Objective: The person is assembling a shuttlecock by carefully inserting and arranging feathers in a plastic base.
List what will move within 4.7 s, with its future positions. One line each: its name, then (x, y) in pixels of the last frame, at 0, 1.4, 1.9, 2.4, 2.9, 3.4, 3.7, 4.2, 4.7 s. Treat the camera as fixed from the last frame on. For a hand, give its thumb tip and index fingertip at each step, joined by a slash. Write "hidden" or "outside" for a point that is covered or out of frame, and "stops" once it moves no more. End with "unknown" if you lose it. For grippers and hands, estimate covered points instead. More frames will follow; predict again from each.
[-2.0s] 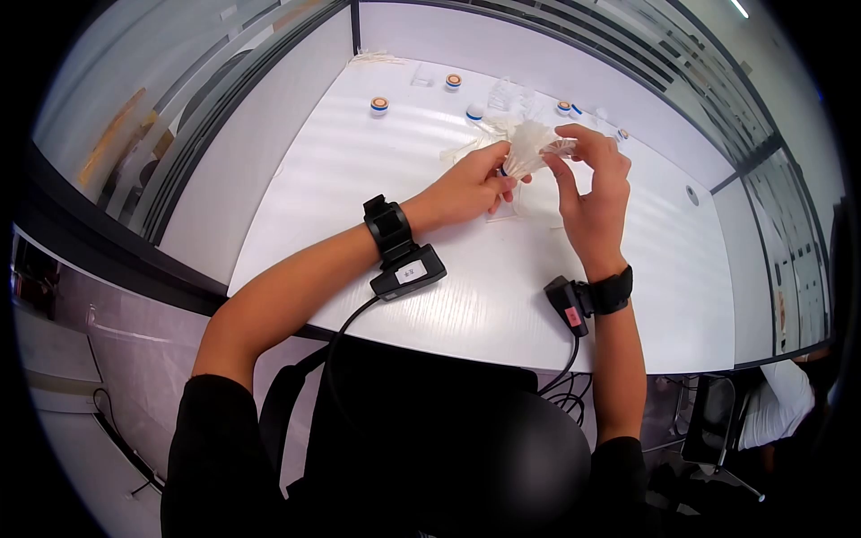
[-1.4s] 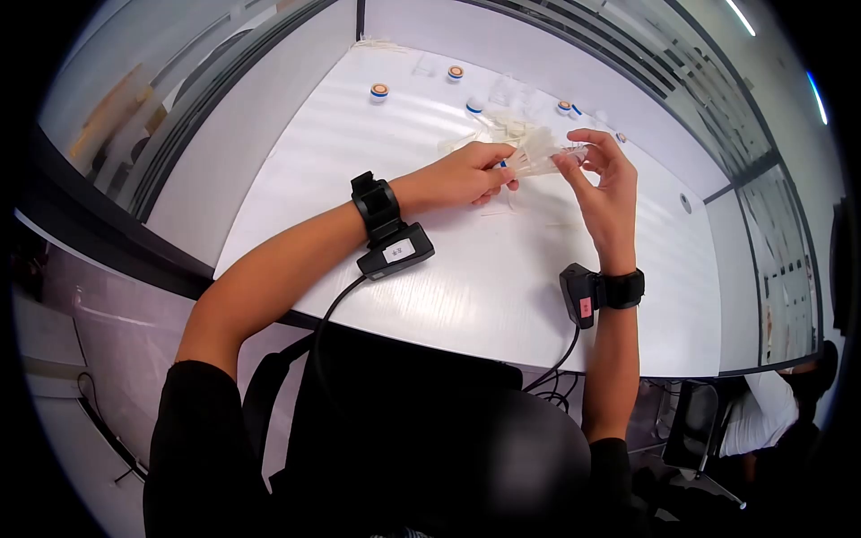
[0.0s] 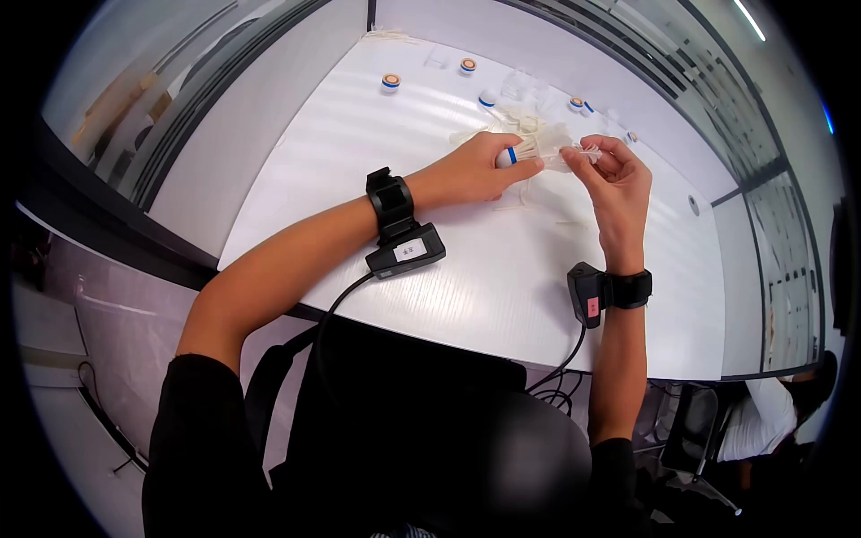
white feather shuttlecock: (545, 151) (541, 150) (540, 154) (541, 159) (535, 130) (565, 134) (564, 136) (548, 142) (541, 145)
left hand: (543, 167)/(535, 171) (530, 176)/(534, 167) (532, 181)/(531, 175) (534, 182)/(527, 180) (538, 153)/(537, 165) (538, 159)/(535, 127) (534, 150)/(534, 144) (535, 141)/(530, 134) (521, 118)/(518, 113)
right hand: (569, 150)/(577, 144) (544, 164)/(565, 148) (542, 172)/(564, 161) (542, 173)/(560, 161) (571, 141)/(574, 130) (546, 157)/(551, 126) (543, 157)/(547, 126) (539, 160)/(533, 141) (543, 155)/(526, 151)

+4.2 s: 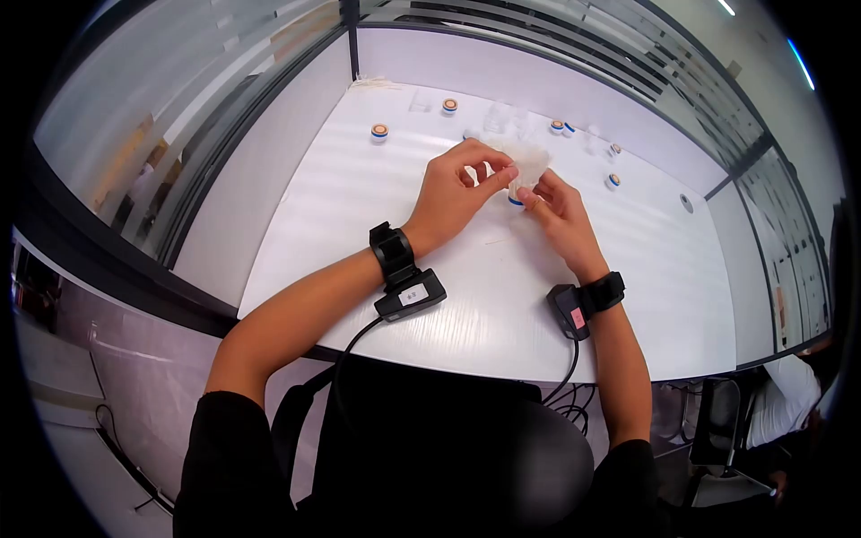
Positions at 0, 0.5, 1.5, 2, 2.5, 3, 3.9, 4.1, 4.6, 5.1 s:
white feather shuttlecock: (526, 174) (520, 177) (520, 180) (521, 180) (534, 170) (557, 185) (568, 179) (571, 179) (568, 178) (558, 181)
single white feather: hidden (500, 155) (490, 148) (503, 154) (512, 170) (503, 172) (485, 155) (507, 169) (493, 155) (505, 160)
left hand: (513, 175)/(508, 169) (498, 155)/(496, 150) (485, 144)/(492, 141) (496, 150)/(503, 154) (502, 167)/(511, 165) (494, 169)/(503, 169) (491, 149)/(486, 138) (514, 178)/(513, 168) (488, 145)/(497, 150) (513, 175)/(514, 178)
right hand: (520, 191)/(514, 174) (523, 186)/(509, 184) (525, 185)/(510, 196) (527, 185)/(512, 194) (551, 171)/(531, 177) (531, 188)/(524, 186) (526, 192)/(526, 189) (529, 190)/(527, 188) (524, 190)/(523, 189) (518, 190)/(524, 195)

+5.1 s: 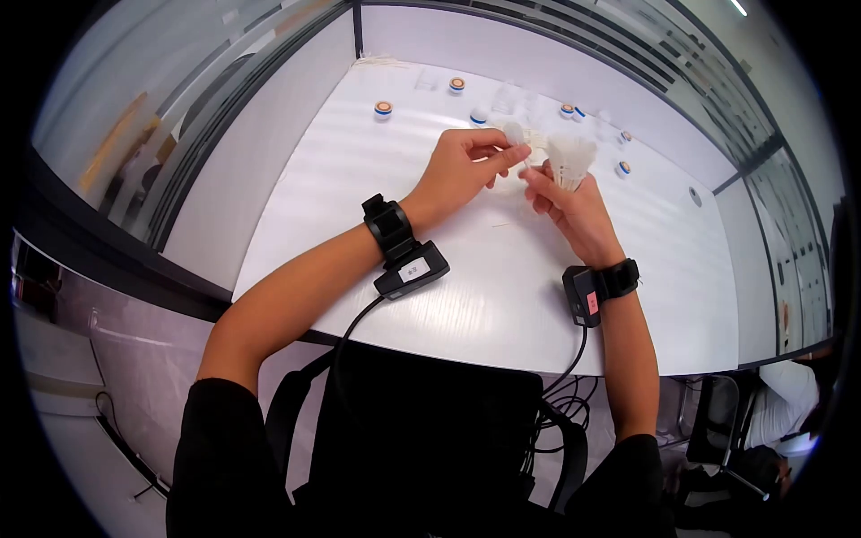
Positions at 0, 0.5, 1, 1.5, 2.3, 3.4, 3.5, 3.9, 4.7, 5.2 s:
white feather shuttlecock: (570, 164) (554, 171) (552, 177) (551, 178) (550, 174) (543, 190) stops
single white feather: (515, 140) (529, 152) (535, 159) (536, 158) (538, 158) hidden hidden hidden hidden hidden
left hand: (523, 156)/(524, 159) (535, 166)/(536, 149) (540, 177)/(537, 168) (541, 177)/(536, 169) (536, 163)/(534, 159) (539, 213)/(550, 166) (538, 215)/(546, 167) (538, 216)/(540, 171) (533, 218)/(533, 168) (537, 218)/(540, 178)
right hand: (528, 171)/(535, 177) (518, 210)/(528, 188) (518, 220)/(526, 197) (518, 220)/(523, 197) (519, 212)/(529, 200) (562, 145)/(517, 186) (560, 145)/(513, 181) (554, 148)/(513, 175) stops

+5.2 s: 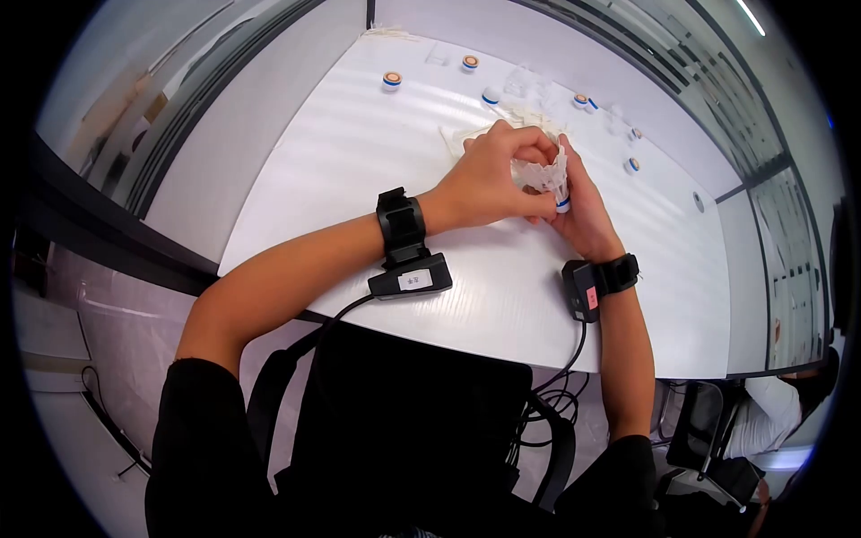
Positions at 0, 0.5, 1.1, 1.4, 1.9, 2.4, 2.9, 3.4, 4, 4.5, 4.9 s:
left hand: (549, 205)/(554, 164) (536, 167)/(555, 141) (534, 166)/(557, 157) (539, 172)/(553, 161) (545, 160)/(553, 148) (553, 196)/(550, 139) (546, 195)/(547, 140) (554, 198)/(550, 149) (550, 197)/(547, 155) (552, 206)/(549, 161) (553, 194)/(552, 152)

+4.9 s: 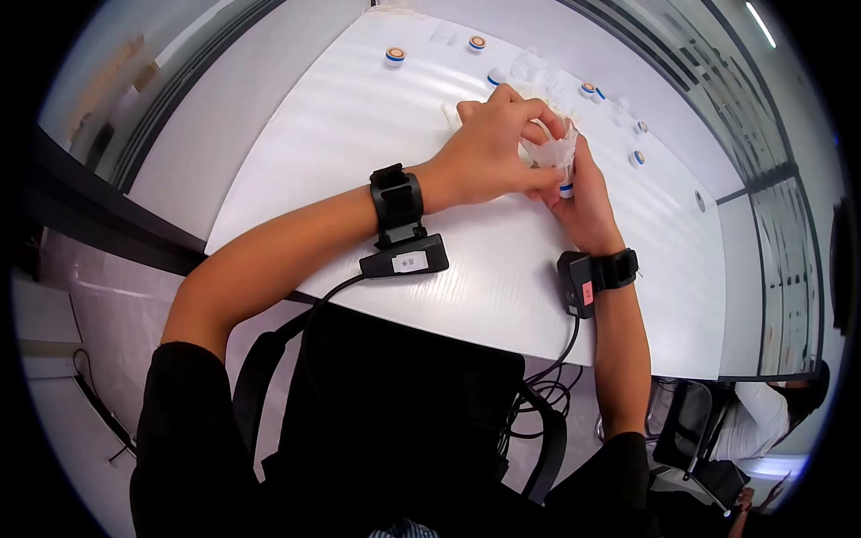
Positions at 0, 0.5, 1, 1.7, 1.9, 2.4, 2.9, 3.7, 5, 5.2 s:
white feather shuttlecock: (557, 157) (559, 127) (562, 132) (563, 128) (569, 131) (571, 106) (558, 110) (551, 109) (544, 104) (613, 108)
left hand: (557, 181)/(558, 138) (568, 172)/(566, 75) (558, 159)/(565, 74) (560, 166)/(566, 82) (555, 164)/(564, 92) (554, 130)/(547, 96) (541, 110)/(537, 114) (564, 134)/(552, 105) (506, 69)/(512, 60) (494, 86)/(510, 71)
right hand: (574, 122)/(535, 134) (591, 125)/(550, 106) (538, 155)/(541, 111) (555, 151)/(562, 107) (555, 151)/(561, 111) (547, 136)/(553, 122) (541, 140)/(563, 138) (543, 143)/(562, 128) (568, 136)/(574, 114) (613, 139)/(615, 126)

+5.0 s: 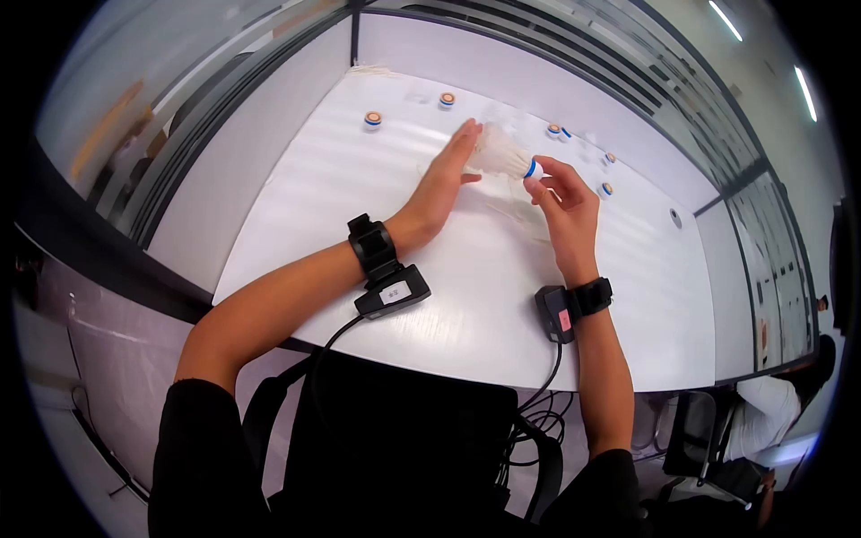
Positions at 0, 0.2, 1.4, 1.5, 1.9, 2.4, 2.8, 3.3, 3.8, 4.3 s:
white feather shuttlecock: (506, 156) (571, 148) (716, 320) stops
blue-banded shuttlecock base: (607, 188) (607, 188) (607, 188) (607, 188) (607, 188) (607, 188) (601, 187) (555, 189) (510, 200) (518, 189)
left hand: (465, 132)/(474, 119) (456, 150)/(472, 131) (464, 156)/(479, 157) (457, 153)/(469, 155) (452, 156)/(457, 147) (470, 196)/(472, 160) (459, 188)/(425, 142) (492, 229)/(468, 157) (472, 199)/(483, 176) (475, 200)/(483, 193)
right hand: (527, 184)/(532, 163) (572, 179)/(575, 166) (660, 248)/(654, 239) (670, 261)/(676, 256) (667, 261)/(670, 256) (617, 210)/(629, 199) (581, 194)/(593, 177) (536, 197)/(544, 173) (510, 209)/(516, 188) (525, 187)/(521, 180)

